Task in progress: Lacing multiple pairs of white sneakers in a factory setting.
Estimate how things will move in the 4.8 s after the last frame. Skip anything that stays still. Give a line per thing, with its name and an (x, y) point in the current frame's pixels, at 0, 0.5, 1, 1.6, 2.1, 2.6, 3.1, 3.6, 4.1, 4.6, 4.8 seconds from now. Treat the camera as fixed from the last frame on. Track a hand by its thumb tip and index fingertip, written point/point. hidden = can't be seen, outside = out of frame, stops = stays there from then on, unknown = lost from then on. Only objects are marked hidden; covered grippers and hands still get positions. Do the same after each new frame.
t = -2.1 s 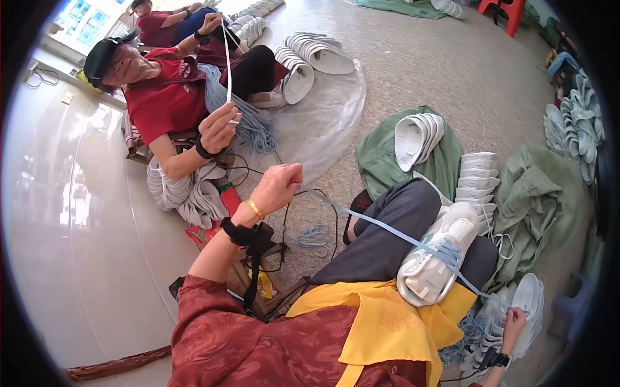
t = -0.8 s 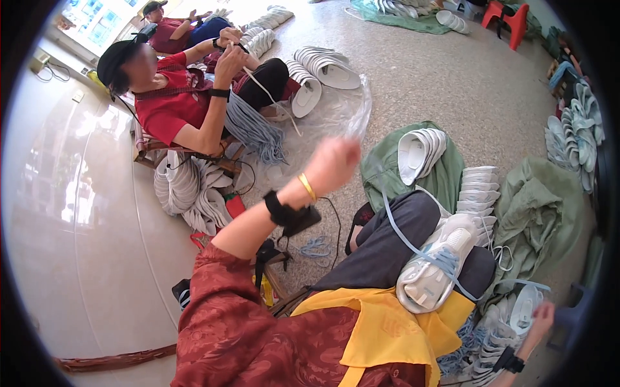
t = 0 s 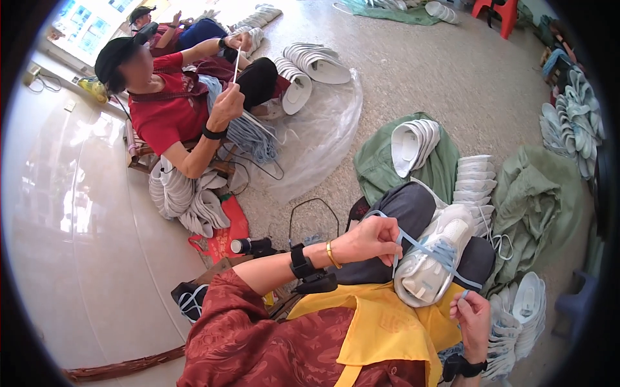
left hand: (399, 251)/(390, 245) (404, 241)/(397, 237) (414, 240)/(408, 233) (419, 240)/(410, 232) (412, 242)/(410, 238) (414, 242)/(408, 235) (414, 242)/(408, 234) (417, 242)/(409, 236) (418, 258)/(420, 244) stops
right hand: (459, 300)/(456, 295) (445, 285)/(442, 274) (434, 268)/(440, 247) (511, 288)/(510, 276) (452, 284)/(450, 280) (454, 271)/(457, 265) (448, 267)/(453, 261) (450, 270)/(455, 267) (448, 277)/(454, 267) (443, 278)/(447, 268) (447, 271)/(450, 265)

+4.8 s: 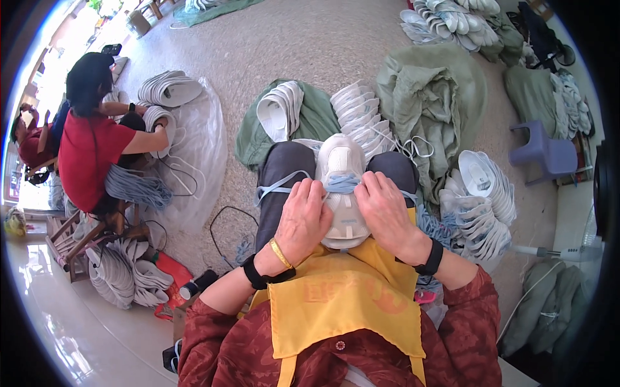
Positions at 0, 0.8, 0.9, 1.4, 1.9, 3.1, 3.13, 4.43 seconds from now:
left hand: (322, 204)/(322, 194) (321, 201)/(319, 194) (322, 200)/(321, 191) (354, 211)/(358, 201) (257, 214)/(252, 216) (331, 199)/(318, 194) (331, 200)/(319, 195) (272, 238)/(262, 233)
right hand: (366, 201)/(364, 194) (332, 198)/(335, 196) (339, 197)/(343, 193) (373, 193)/(378, 193) (450, 196)/(451, 204) (389, 212)/(391, 216) (392, 214)/(394, 219) (372, 202)/(373, 191)

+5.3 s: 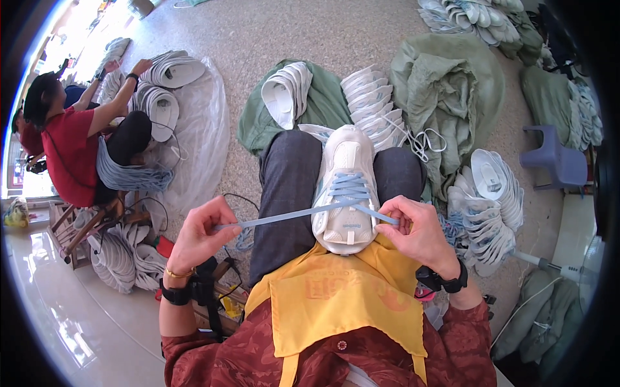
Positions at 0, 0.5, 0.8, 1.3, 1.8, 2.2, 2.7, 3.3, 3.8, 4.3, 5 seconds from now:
left hand: (239, 230)/(228, 227) (219, 225)/(212, 226) (227, 164)/(222, 162) (360, 201)/(361, 190) (311, 172)/(300, 172) (281, 154)/(269, 162) (331, 217)/(336, 203) (335, 210)/(332, 204) (334, 204)/(333, 199) (333, 206)/(334, 199) (342, 203)/(352, 195)
right hand: (379, 227)/(384, 216) (380, 221)/(386, 215) (379, 224)/(383, 224) (384, 221)/(380, 217) (438, 223)/(434, 221) (433, 230)/(430, 227) (357, 229)/(362, 220) (362, 240)/(356, 235) (361, 242)/(352, 236) (360, 240)/(352, 234) (365, 213)/(366, 205)

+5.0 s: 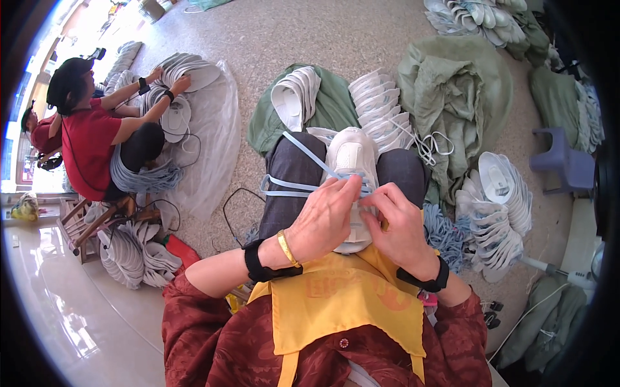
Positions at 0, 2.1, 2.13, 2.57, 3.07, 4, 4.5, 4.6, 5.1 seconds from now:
left hand: (344, 202)/(353, 194) (307, 205)/(319, 193) (304, 204)/(316, 191) (328, 207)/(326, 200) (332, 200)/(328, 196) (341, 215)/(341, 202) unknown
right hand: (366, 213)/(368, 205) (423, 178)/(416, 174) (408, 179)/(400, 175) (355, 206)/(354, 207) (474, 190)/(472, 215) (373, 213)/(375, 209) stops

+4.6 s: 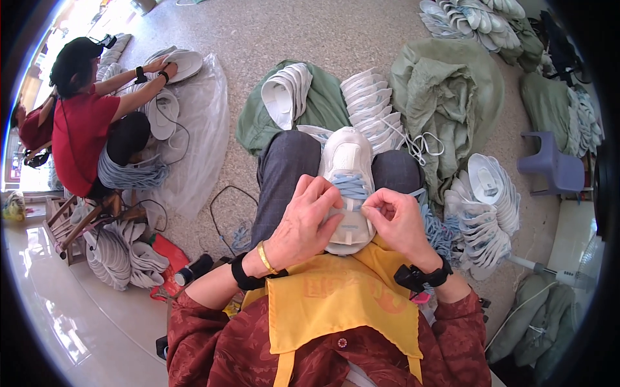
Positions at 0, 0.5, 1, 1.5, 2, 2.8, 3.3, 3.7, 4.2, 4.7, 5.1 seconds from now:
right hand: (365, 212)/(367, 211) (364, 214)/(368, 212) (364, 212)/(369, 210) (363, 214)/(365, 209) (359, 211)/(362, 207) (380, 209)/(381, 205) (379, 215)/(377, 203) (383, 213)/(381, 206) (396, 209)/(396, 206) (445, 205)/(444, 201) (475, 207)/(473, 202)

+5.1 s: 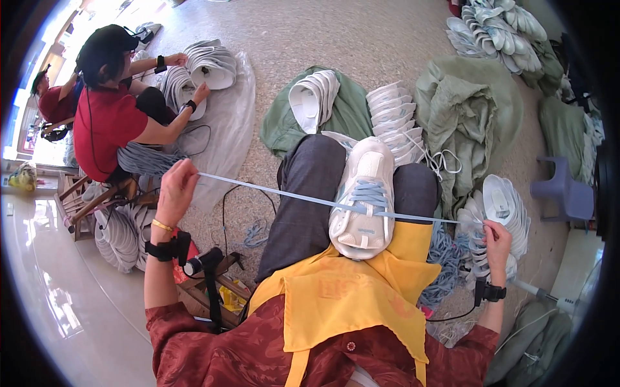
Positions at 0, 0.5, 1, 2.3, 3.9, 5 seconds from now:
left hand: (196, 176)/(192, 174) (169, 172)/(165, 169) (194, 127)/(192, 121) (326, 209)/(317, 204) (345, 202)/(335, 196) (344, 215)/(344, 204)
right hand: (487, 227)/(485, 222) (499, 226)/(497, 222) (471, 198)/(469, 203) (391, 210)/(390, 203) (392, 227)/(390, 218) (358, 222)/(359, 218)

